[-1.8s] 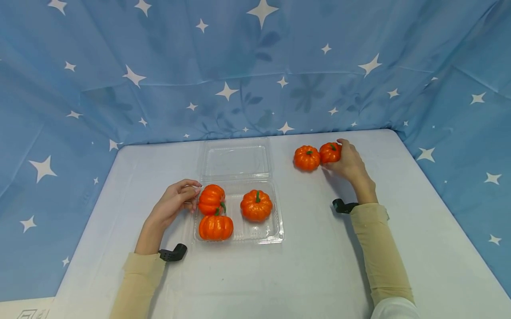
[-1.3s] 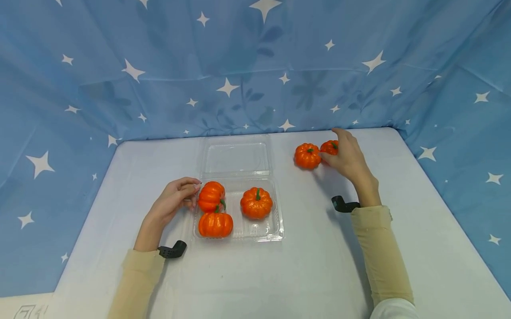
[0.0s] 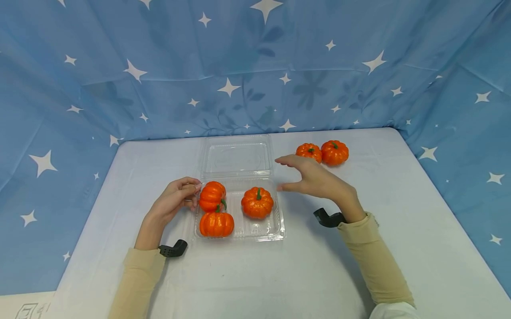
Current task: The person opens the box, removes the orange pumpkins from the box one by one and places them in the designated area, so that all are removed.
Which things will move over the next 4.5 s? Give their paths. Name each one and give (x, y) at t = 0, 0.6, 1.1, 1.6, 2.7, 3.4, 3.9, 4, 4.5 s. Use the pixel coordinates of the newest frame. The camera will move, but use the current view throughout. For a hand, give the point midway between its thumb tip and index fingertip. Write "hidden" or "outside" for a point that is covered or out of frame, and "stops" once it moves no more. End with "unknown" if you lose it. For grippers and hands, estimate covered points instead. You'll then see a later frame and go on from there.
orange toy pumpkin: (257, 203) (257, 203) (257, 203) (256, 204) (255, 203) (264, 191) (278, 177) (278, 175) (301, 173)
right hand: (282, 176) (270, 190) (263, 200) (259, 206) (258, 204) (268, 191) (282, 177) (283, 176) (304, 175)

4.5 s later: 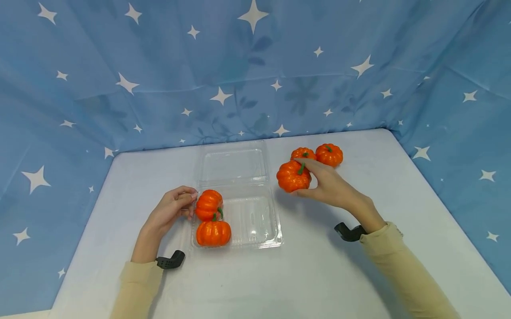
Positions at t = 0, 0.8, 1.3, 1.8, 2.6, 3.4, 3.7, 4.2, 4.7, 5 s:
orange toy pumpkin: (294, 177) (315, 181) (324, 180) stops
right hand: (298, 179) (321, 183) (330, 180) (332, 181) (331, 178) (303, 178) (285, 183) (261, 194) (241, 199) (232, 204)

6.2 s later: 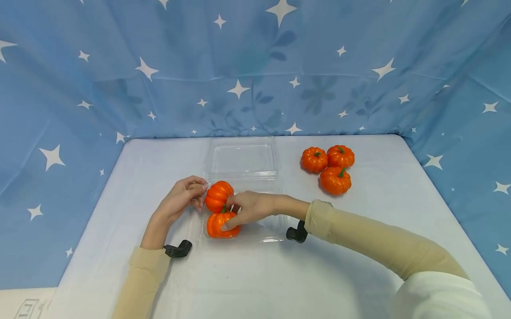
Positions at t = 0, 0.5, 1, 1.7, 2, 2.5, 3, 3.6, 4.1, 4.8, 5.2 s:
orange toy pumpkin: (224, 225) (231, 221) (254, 206) (292, 183) (301, 177) stops
right hand: (228, 224) (235, 219) (259, 206) (299, 184) (308, 179) (311, 176) (306, 179) (305, 180) (307, 179) (291, 181) (274, 186)

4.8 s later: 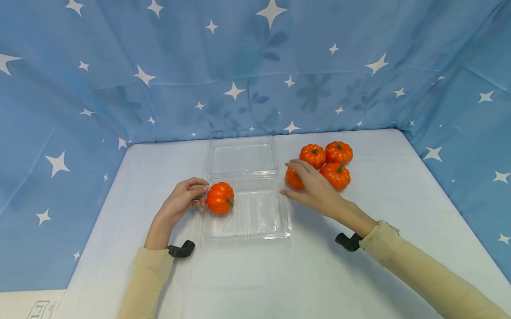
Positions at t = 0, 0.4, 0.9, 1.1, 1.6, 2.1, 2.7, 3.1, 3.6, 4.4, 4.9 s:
orange toy pumpkin: (220, 198) (220, 198) (220, 198) (220, 198) (220, 198) (220, 198) (219, 199) (220, 199) (227, 195) (245, 186) (259, 180)
right hand: (288, 179) (271, 184) (258, 188) (256, 188) (246, 191) (235, 196) (223, 199) (221, 199) (226, 195) (243, 185) (259, 179)

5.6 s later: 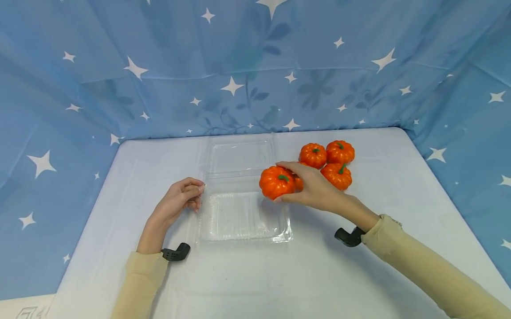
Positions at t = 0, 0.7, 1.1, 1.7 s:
orange toy pumpkin: (277, 183) (306, 187) (314, 197) hidden
right hand: (281, 183) (309, 187) (318, 198) unknown

